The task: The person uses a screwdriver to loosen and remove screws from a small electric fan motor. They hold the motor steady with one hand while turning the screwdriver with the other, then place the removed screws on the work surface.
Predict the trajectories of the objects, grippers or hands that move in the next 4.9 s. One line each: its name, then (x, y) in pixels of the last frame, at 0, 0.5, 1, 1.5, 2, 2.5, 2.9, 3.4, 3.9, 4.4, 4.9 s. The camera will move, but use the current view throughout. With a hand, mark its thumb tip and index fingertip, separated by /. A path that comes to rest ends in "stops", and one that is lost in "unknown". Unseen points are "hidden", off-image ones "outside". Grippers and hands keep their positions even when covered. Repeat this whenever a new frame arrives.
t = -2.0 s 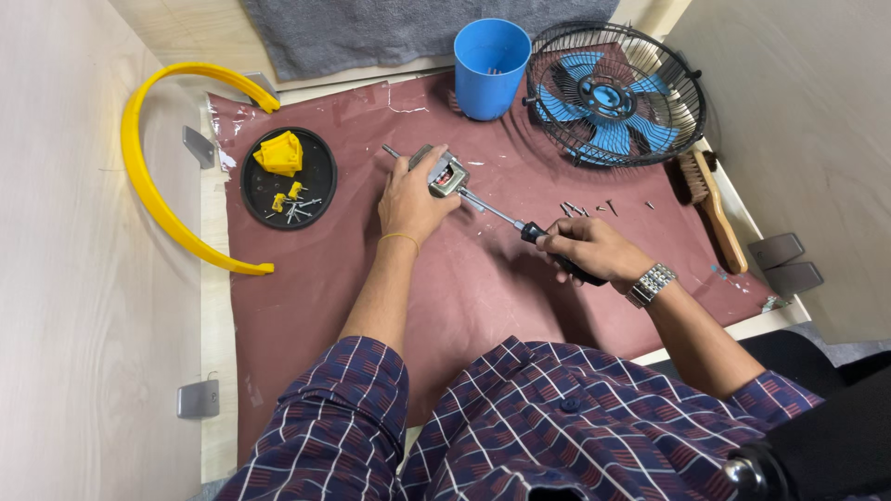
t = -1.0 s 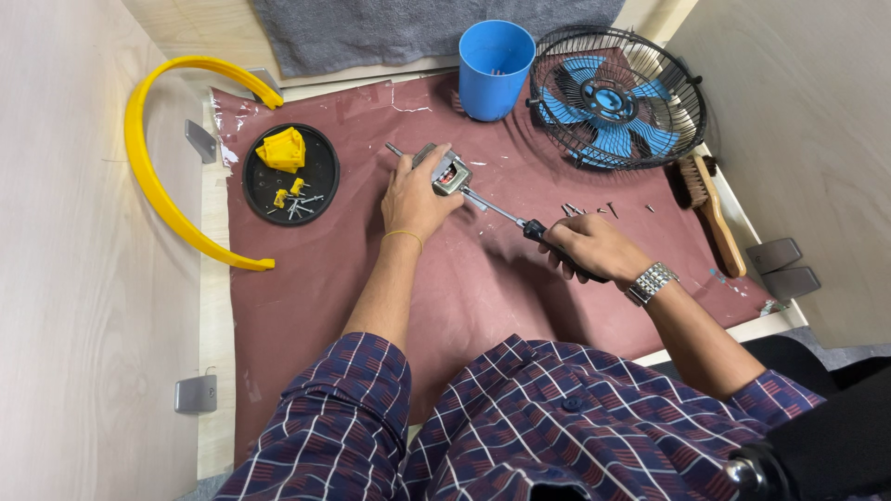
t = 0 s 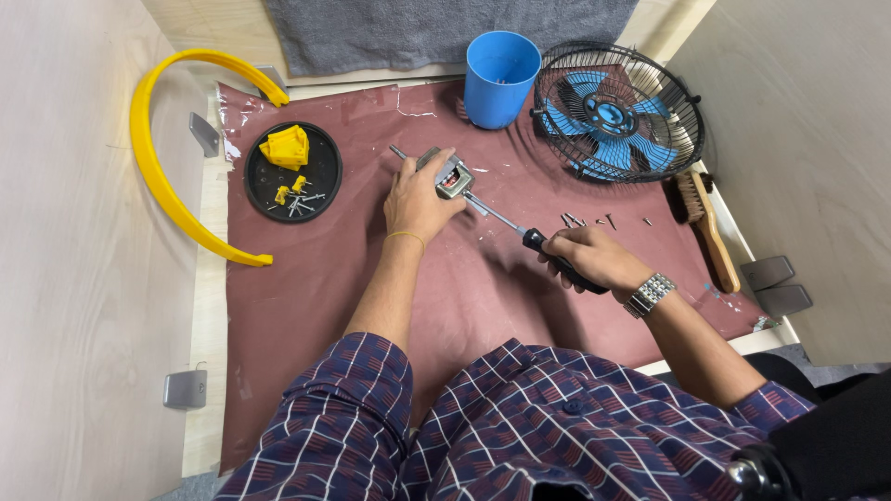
right hand: (548, 243)/(548, 263) (550, 243)/(544, 266) (547, 242)/(537, 267) (543, 247)/(538, 268) (535, 256)/(537, 269) (539, 253)/(530, 274) (537, 256)/(532, 272) (545, 249)/(531, 273) (542, 250)/(532, 271) (536, 253)/(527, 273) (535, 255)/(531, 271)

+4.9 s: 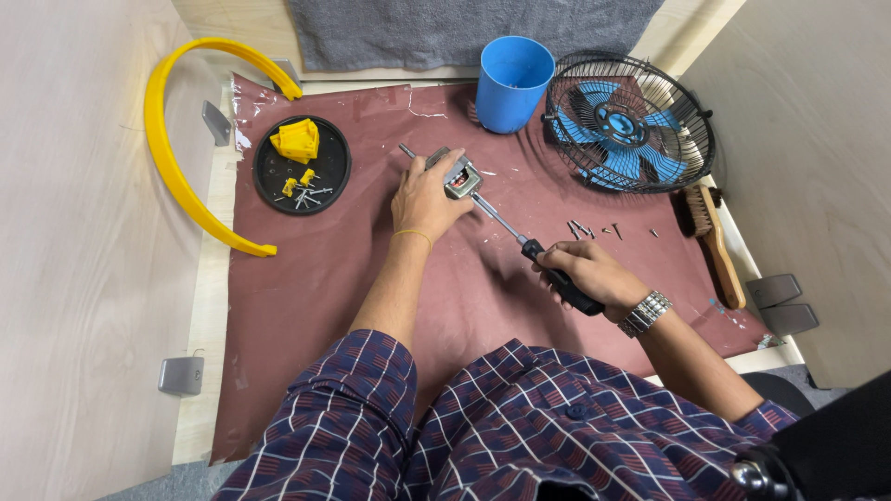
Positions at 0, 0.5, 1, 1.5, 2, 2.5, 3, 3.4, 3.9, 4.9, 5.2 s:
black-handled screwdriver: (535, 250) (537, 250) (536, 249) (532, 251) (532, 255) (532, 254) (532, 253) (531, 251) (533, 251) (541, 244) (556, 243)
right hand: (541, 255)/(536, 272) (541, 256)/(542, 269) (540, 257)/(541, 274) (542, 256)/(535, 278) (544, 263)/(531, 274) (536, 265)/(535, 274) (534, 263)/(534, 271) (535, 257)/(536, 269) (538, 257)/(539, 269) (545, 271)/(564, 254) (556, 267)/(577, 248)

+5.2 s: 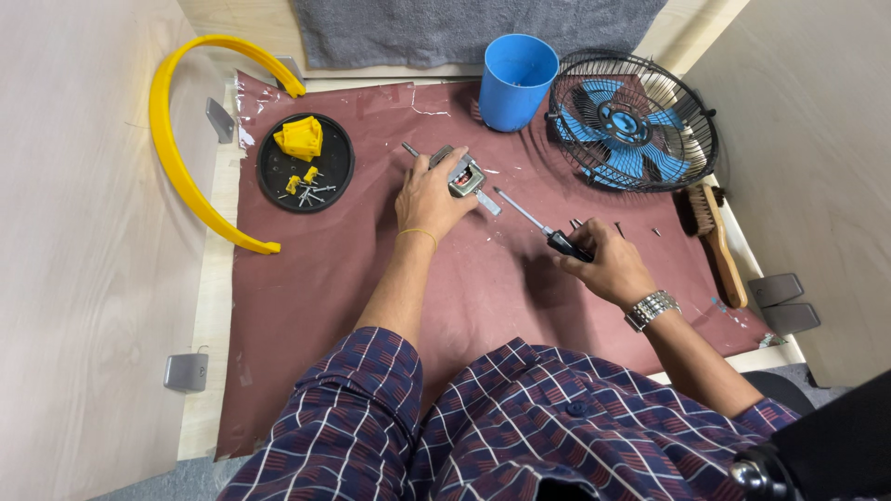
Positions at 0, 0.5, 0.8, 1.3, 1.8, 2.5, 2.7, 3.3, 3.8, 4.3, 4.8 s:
black-handled screwdriver: (558, 241) (540, 238) (534, 233) stops
small silver screw: hidden hidden hidden (475, 197) (472, 195) (557, 216) (573, 220) (625, 233) (622, 228) (656, 237) (658, 242)
right hand: (558, 264)/(580, 245) (543, 250)/(559, 239) (540, 226)/(548, 211) (477, 197)/(481, 204) (474, 192)/(479, 202) (477, 195)/(486, 200) (504, 199)/(512, 196) (625, 232)/(632, 234) (622, 232)/(625, 228) (660, 239)/(663, 242) (672, 231)/(668, 229)

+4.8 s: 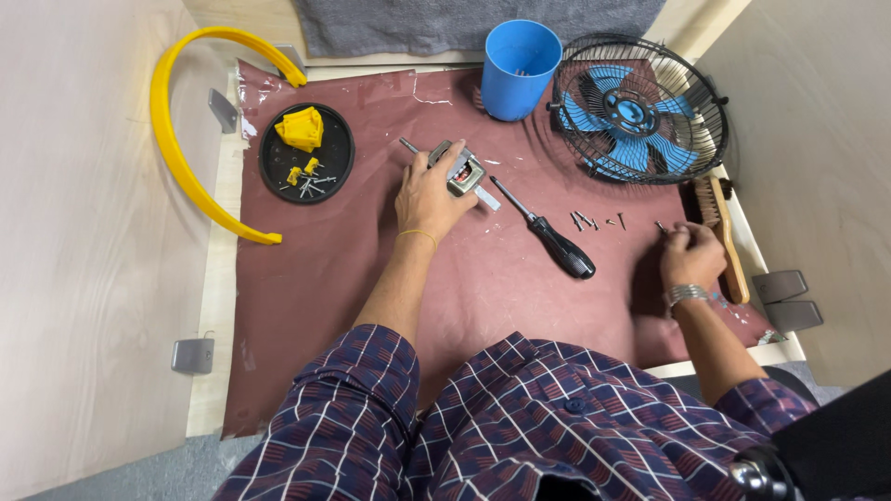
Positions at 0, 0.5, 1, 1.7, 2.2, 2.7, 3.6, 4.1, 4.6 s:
metal fan motor: (457, 168) (454, 170) (449, 172) (446, 179) (446, 179) (446, 179) (453, 189) (459, 173) (463, 210)
flat metal bracket: (487, 198) (484, 199) (495, 194) (451, 210) (338, 161) (326, 166) stops
left hand: (473, 199)/(460, 141) (470, 199)/(457, 142) (469, 208)/(449, 135) (431, 215)/(429, 212) (324, 169)/(318, 168) (312, 175)/(304, 179) (426, 167)/(446, 174) (454, 191)/(399, 150) (469, 228)/(460, 179)
right hand: (681, 223)/(677, 221) (486, 208)/(494, 200) (500, 206)/(515, 198) (466, 221)/(478, 188) (475, 227)/(490, 182) (480, 223)/(496, 183) (475, 201)/(481, 188) (482, 181)/(478, 166) (484, 236)/(466, 180)

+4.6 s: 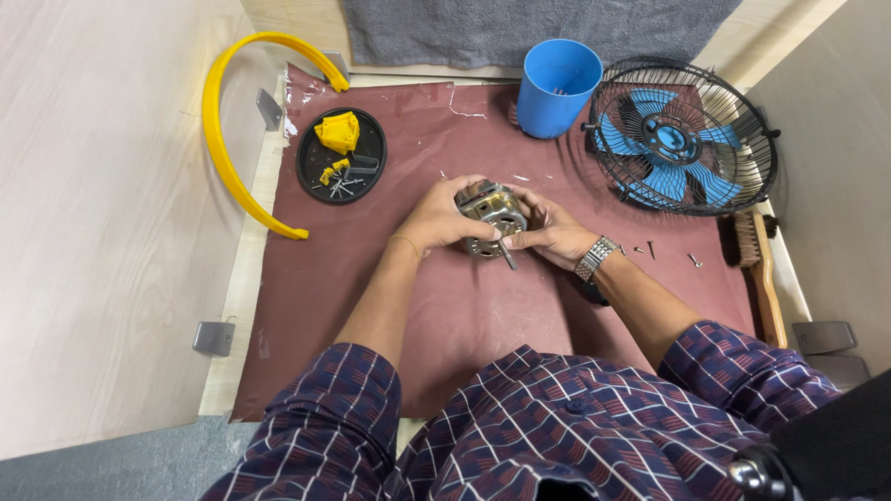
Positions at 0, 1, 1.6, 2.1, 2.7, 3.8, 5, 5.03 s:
black-handled screwdriver: (585, 287) hidden (568, 238) (543, 245) (536, 246) stops
metal fan motor: (489, 217) (471, 197) (475, 196) (471, 184) stops
left hand: (493, 236)/(489, 189) (480, 222)/(459, 166) (494, 218)/(486, 176) (487, 203)/(481, 165) stops
right hand: (507, 246)/(495, 190) (507, 225)/(512, 190) (575, 258)/(580, 255) (550, 256)/(539, 265) (542, 258)/(516, 263) (555, 247)/(518, 249) (543, 249)/(524, 269) (543, 249)/(524, 271)

